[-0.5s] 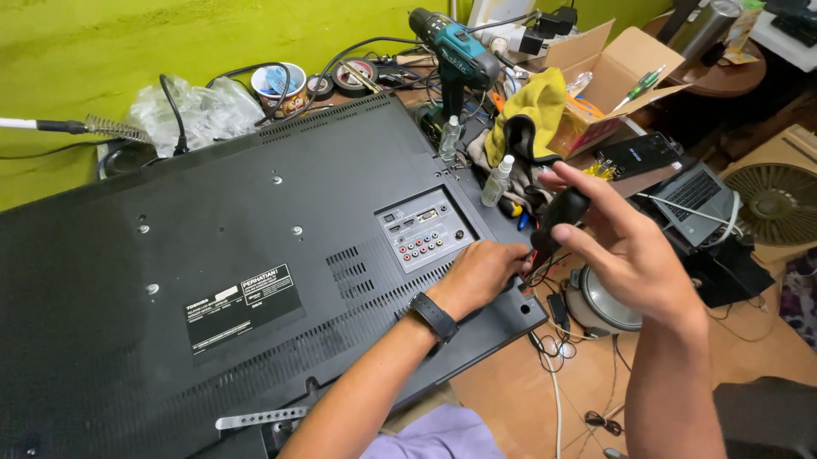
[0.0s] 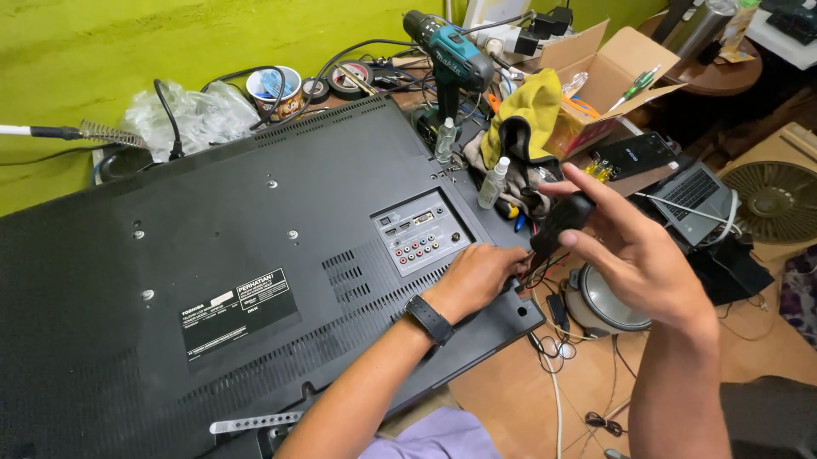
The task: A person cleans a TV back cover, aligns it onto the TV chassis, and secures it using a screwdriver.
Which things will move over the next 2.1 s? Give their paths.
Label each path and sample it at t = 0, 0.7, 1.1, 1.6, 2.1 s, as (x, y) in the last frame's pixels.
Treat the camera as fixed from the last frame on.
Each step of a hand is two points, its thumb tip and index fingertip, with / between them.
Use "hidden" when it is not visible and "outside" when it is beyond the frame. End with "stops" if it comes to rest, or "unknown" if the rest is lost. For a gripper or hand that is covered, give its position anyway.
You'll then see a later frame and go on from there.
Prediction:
left hand: (516, 267)/(521, 268) (517, 265)/(523, 263) (513, 268)/(520, 268) (484, 215)/(497, 212) (457, 171)/(455, 176)
right hand: (567, 241)/(564, 173) (564, 232)/(580, 177) (568, 252)/(563, 192) (560, 251)/(569, 197) (546, 241)/(573, 188)

